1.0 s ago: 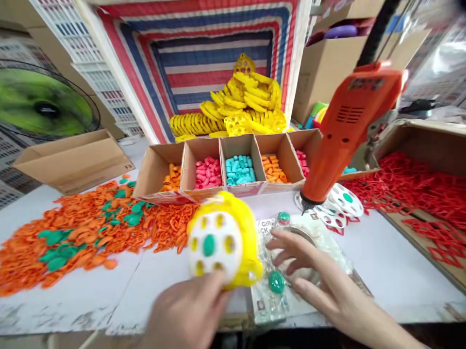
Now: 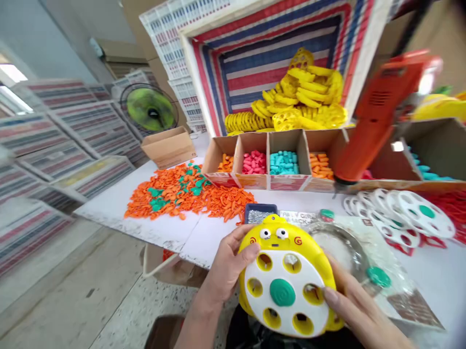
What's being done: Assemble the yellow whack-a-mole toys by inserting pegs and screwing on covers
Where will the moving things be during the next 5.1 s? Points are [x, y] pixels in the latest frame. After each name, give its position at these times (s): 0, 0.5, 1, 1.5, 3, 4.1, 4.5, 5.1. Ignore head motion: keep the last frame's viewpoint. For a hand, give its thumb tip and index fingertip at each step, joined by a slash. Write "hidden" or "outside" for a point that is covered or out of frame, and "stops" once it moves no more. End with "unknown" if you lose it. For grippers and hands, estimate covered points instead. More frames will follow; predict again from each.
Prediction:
yellow duck whack-a-mole toy: [285, 279] [209, 283] [209, 280] [218, 279] [223, 271] [224, 277] [221, 276] [217, 271]
orange beak piece: hidden hidden hidden [227, 219] [211, 247] [216, 254] [220, 256] [210, 255]
left hand: [259, 245]/[259, 229] [191, 261]/[192, 256] [195, 260]/[197, 256] [202, 260]/[206, 255] [208, 251]/[211, 249] [212, 255]/[215, 254] [211, 260]/[213, 254] [205, 261]/[205, 252]
right hand: [318, 281]/[302, 243] [236, 211]/[234, 215] [235, 217]/[235, 221] [229, 220]/[229, 222] [214, 248]/[208, 249] [226, 252]/[222, 257] [223, 256]/[221, 258] [214, 251]/[213, 255]

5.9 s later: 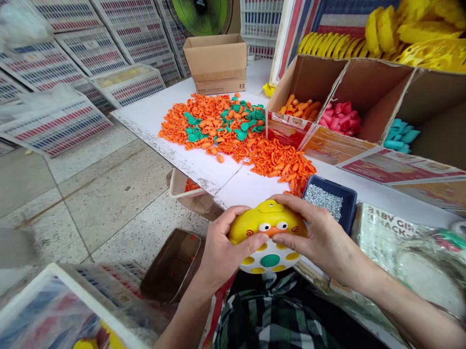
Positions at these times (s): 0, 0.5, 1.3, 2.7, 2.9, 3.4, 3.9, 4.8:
yellow duck whack-a-mole toy: [269, 238] [227, 233] [259, 250] [335, 348] outside [338, 348] [318, 348] outside
orange beak piece: [272, 233] [218, 207] [260, 227] outside outside outside outside outside
orange comb piece: hidden hidden [271, 197] [360, 331] [368, 334] [362, 334] [353, 336] [306, 319]
left hand: [266, 234]/[255, 218] [218, 211]/[209, 204] [253, 228]/[246, 220] outside/[343, 328] outside/[351, 334] outside/[348, 326] outside/[321, 320] [299, 321]/[287, 329]
right hand: [272, 230]/[266, 204] [306, 179]/[299, 168] [269, 203]/[273, 198] [358, 332]/[361, 334] [363, 333]/[371, 330] [357, 336]/[358, 315] [348, 340]/[353, 330] [318, 348]/outside

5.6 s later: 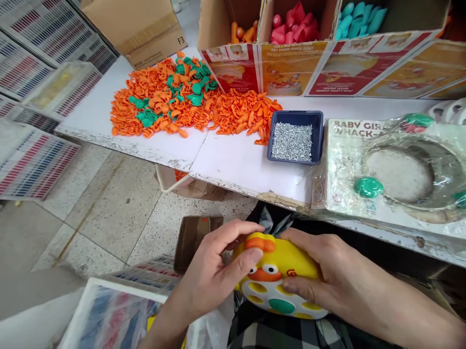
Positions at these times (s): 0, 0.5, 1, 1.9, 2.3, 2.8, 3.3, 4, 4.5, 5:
yellow duck whack-a-mole toy: [280, 277] [275, 262] [243, 212] [215, 209] [204, 208] [206, 197] [231, 207] [195, 148] [257, 212] [263, 261]
orange beak piece: [264, 276] [263, 275] [255, 177] [233, 191] [219, 193] [220, 184] [252, 198] [184, 105] [224, 213] [227, 239]
orange comb piece: [259, 245] [256, 249] [269, 161] [241, 183] [224, 184] [224, 178] [257, 194] [224, 194] [207, 194] [223, 273]
orange oval foot piece: [183, 133] [183, 133] [183, 133] [183, 133] [186, 138] [192, 148] [217, 161] [243, 142] [272, 200] [299, 255]
left hand: [259, 250]/[263, 238] [267, 249]/[264, 251] [199, 212]/[201, 191] [186, 203]/[191, 191] [178, 206]/[187, 197] [190, 187]/[195, 178] [214, 192]/[219, 180] [177, 168]/[171, 151] [181, 214]/[208, 192] [213, 260]/[238, 246]
right hand: [279, 282]/[283, 269] [279, 274]/[281, 271] [287, 191]/[271, 185] [207, 120]/[206, 120] [172, 141]/[174, 135] [188, 149]/[184, 150] [214, 161]/[211, 163] [241, 149]/[235, 133] unknown

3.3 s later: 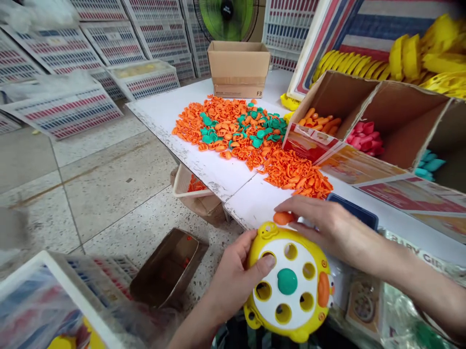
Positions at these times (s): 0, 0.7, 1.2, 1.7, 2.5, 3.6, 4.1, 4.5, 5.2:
yellow duck whack-a-mole toy: [289, 281] [281, 205] [318, 305] outside outside outside outside outside outside
orange beak piece: [323, 289] [290, 167] [279, 284] [273, 321] outside outside outside outside outside
orange comb piece: [332, 288] [288, 262] [264, 249] outside outside outside outside outside hidden
orange oval foot piece: [283, 218] [342, 231] [353, 309] outside [320, 307] [314, 315] [319, 317] [300, 314] [290, 320]
left hand: [278, 255]/[274, 236] [264, 220]/[254, 194] [235, 262]/[264, 247] [242, 337]/[264, 325] [297, 330]/[292, 302] [302, 341]/[296, 314] [319, 341]/[315, 322] [307, 310]/[291, 315] [284, 321]/[297, 306]
right hand: [289, 223]/[279, 219] [353, 247]/[346, 225] unknown

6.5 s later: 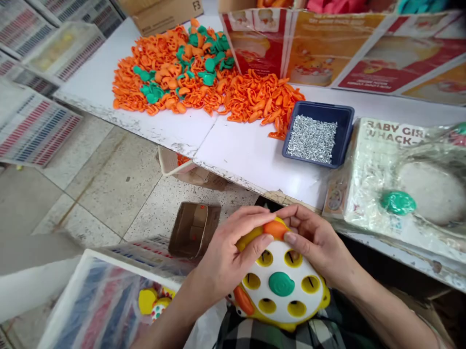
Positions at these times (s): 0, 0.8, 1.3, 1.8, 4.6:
yellow duck whack-a-mole toy: [277, 276] [274, 287] [268, 288] [248, 242] [250, 202]
orange beak piece: [243, 300] [242, 319] [231, 325] [209, 247] [276, 195]
orange comb piece: hidden hidden hidden [190, 229] [289, 182]
orange oval foot piece: [275, 231] [286, 240] [276, 257] [292, 200] [227, 235]
left hand: [270, 239]/[279, 217] [287, 272]/[276, 234] [280, 271]/[267, 263] [203, 231]/[213, 191] [189, 120]/[187, 110]
right hand: [282, 232]/[276, 221] [286, 242]/[275, 220] [278, 266]/[271, 249] [299, 205]/[287, 192] [276, 180]/[268, 175]

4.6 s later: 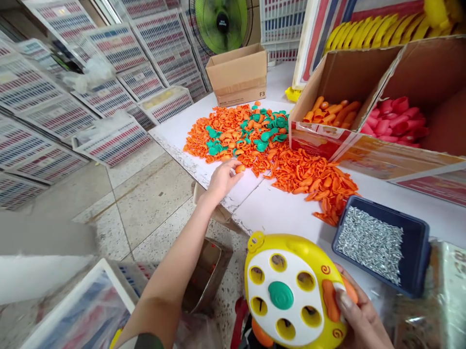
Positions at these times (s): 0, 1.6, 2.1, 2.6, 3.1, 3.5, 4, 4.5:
yellow duck whack-a-mole toy: [293, 294] [289, 289] [288, 292] [289, 294] [298, 309] outside outside outside
orange beak piece: [330, 301] [323, 297] [322, 298] [324, 296] [336, 312] outside outside outside
orange comb piece: [349, 290] [341, 287] [340, 287] [341, 287] [355, 302] outside hidden hidden
orange oval foot piece: [262, 334] [255, 326] [258, 332] [262, 339] outside outside outside outside
orange oval foot piece: [240, 169] [267, 193] stops
orange oval foot piece: hidden [247, 171] [241, 177] [243, 176] [260, 237] [272, 295] [268, 323] [287, 339]
left hand: [241, 174]/[241, 166] [250, 174]/[250, 169] [246, 176]/[243, 176] [246, 178]/[246, 177] [256, 245]/[265, 233] [271, 304]/[276, 286] [268, 337]/[279, 316] outside/[297, 328]
right hand: [333, 284]/[316, 262] [325, 281]/[319, 264] [325, 281]/[312, 265] [326, 278]/[314, 265] [341, 293]/[327, 275] outside/[347, 339] outside/[339, 342] outside

